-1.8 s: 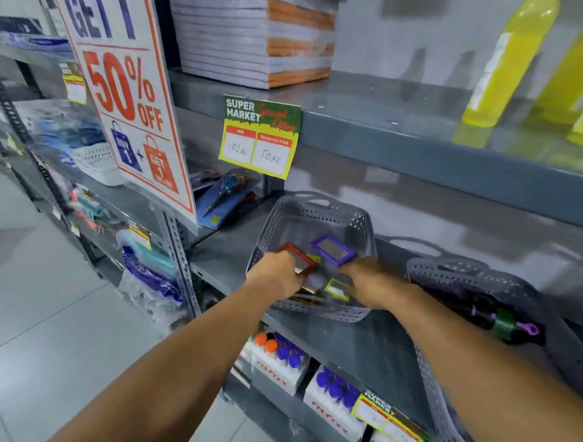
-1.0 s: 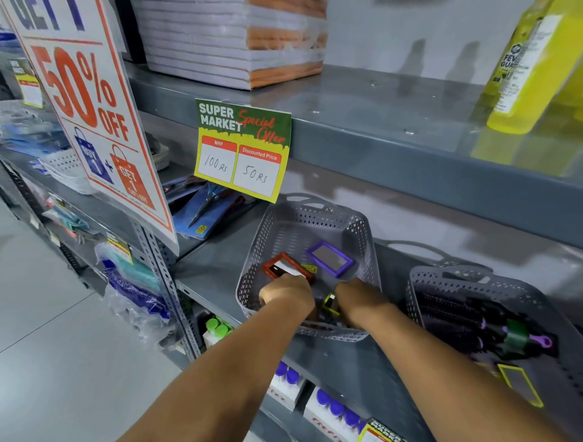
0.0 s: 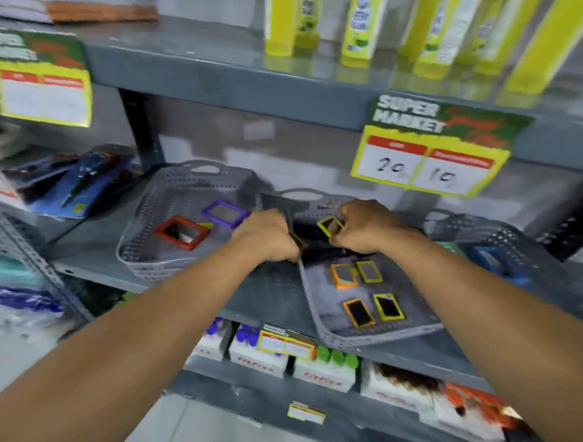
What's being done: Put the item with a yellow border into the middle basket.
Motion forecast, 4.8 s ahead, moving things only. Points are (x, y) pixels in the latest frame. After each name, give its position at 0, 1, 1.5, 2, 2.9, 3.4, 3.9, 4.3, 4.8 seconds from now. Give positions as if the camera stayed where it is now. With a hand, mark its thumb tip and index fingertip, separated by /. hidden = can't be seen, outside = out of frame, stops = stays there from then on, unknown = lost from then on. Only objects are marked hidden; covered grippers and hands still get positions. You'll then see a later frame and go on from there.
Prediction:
small yellow-bordered mirror: (330, 226) (390, 307) (389, 307) (387, 308) (388, 308) (388, 308) (389, 310) (388, 310) (381, 313)
small orange-bordered mirror: (297, 241) (372, 318) (370, 315) (371, 314) (370, 314) (370, 314) (369, 314) (368, 315) (344, 311)
left hand: (298, 260)/(280, 248) (358, 317)/(355, 303) (358, 320)/(356, 303) (353, 314)/(353, 304) (348, 314)/(351, 303) (349, 314)/(351, 304) (347, 313)/(350, 302) (347, 316)/(350, 301) (316, 287)/(300, 278)
right hand: (333, 237)/(342, 236) (399, 311)/(407, 299) (409, 312)/(381, 287) (409, 314)/(390, 299) (390, 325)/(388, 307) (390, 320)/(391, 308) (398, 320)/(386, 300) (400, 320)/(390, 303) (461, 295)/(451, 281)

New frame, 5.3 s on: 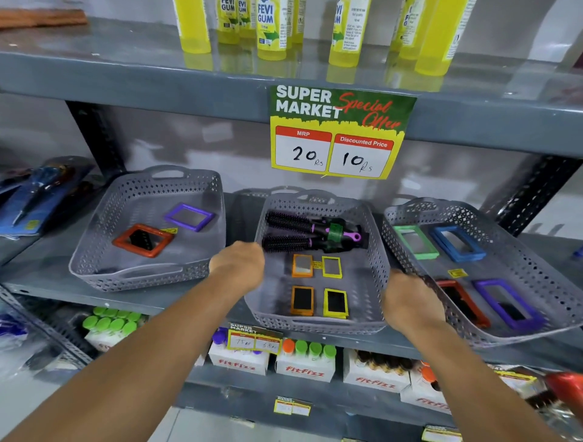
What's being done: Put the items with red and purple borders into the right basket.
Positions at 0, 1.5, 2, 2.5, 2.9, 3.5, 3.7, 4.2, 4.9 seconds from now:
red-bordered mirror: (143, 240) (143, 240) (148, 242) (145, 222) (248, 202) (506, 263) (526, 295) (522, 307) (545, 309)
purple-bordered mirror: (189, 217) (189, 217) (180, 232) (182, 211) (290, 198) (509, 268) (516, 291) (524, 299) (517, 295)
grey perforated basket: (152, 229) (137, 228) (224, 226) stops
left hand: (243, 269)/(248, 264) (99, 289)/(106, 278) (153, 257)/(147, 242) (149, 247)/(146, 239) (249, 238)/(241, 219) (477, 298)/(454, 266) (496, 322)/(472, 279) (480, 330)/(454, 287) (477, 330)/(453, 289)
right hand: (400, 293)/(393, 286) (161, 287)/(156, 273) (204, 235)/(175, 211) (211, 229)/(200, 213) (312, 231)/(313, 220) (536, 297)/(504, 257) (549, 324)/(513, 282) (489, 292)/(500, 298) (490, 313)/(502, 266)

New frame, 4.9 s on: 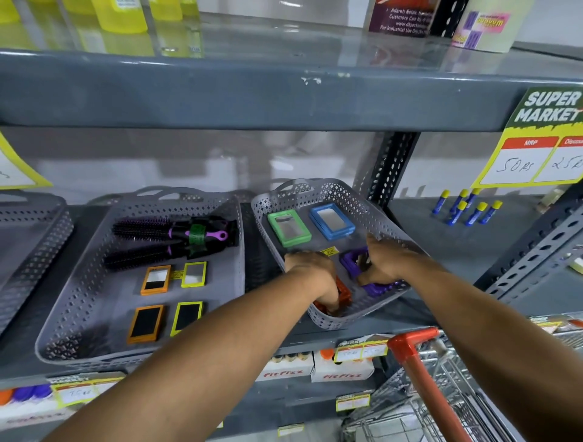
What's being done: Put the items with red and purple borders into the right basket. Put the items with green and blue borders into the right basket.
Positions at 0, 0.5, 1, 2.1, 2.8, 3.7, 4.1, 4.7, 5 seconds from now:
red-bordered mirror: (340, 293) (315, 290) (315, 290) (304, 289) (305, 287) (298, 284) stops
purple-bordered mirror: (361, 268) (367, 276) (367, 276) (343, 287) (347, 281) (352, 276) stops
green-bordered mirror: (289, 227) (289, 227) (289, 227) (289, 227) (289, 227) (307, 220) (306, 212) (306, 237) (306, 239)
blue-bordered mirror: (332, 221) (332, 221) (332, 221) (332, 221) (332, 221) (336, 223) (332, 235) stops
left hand: (336, 308)/(319, 271) (315, 264)/(293, 226) (264, 256)/(263, 228) (301, 311)/(304, 279) (295, 308)/(300, 282) (312, 230)/(298, 220) (306, 222)/(290, 210) (302, 213)/(283, 204) (306, 225)/(289, 204)
right hand: (354, 286)/(367, 237) (386, 236)/(395, 209) (418, 269)/(411, 265) (372, 313)/(326, 259) (363, 312)/(339, 253) (326, 233)/(340, 215) (324, 219)/(355, 204) (329, 214)/(343, 212) (328, 218)/(342, 215)

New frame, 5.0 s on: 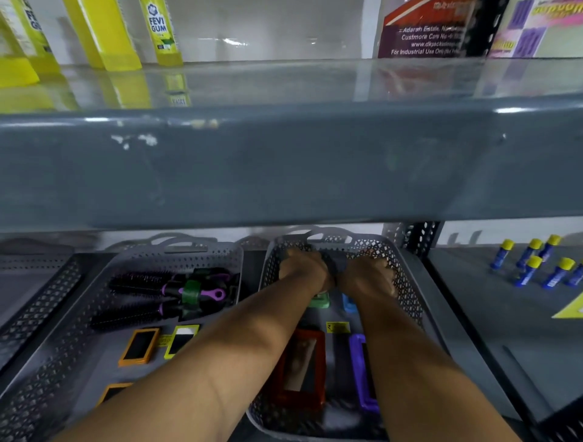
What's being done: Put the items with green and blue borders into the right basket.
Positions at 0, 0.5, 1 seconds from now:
left hand: (322, 281)/(304, 255) (313, 268)/(305, 266) (324, 291)/(300, 265)

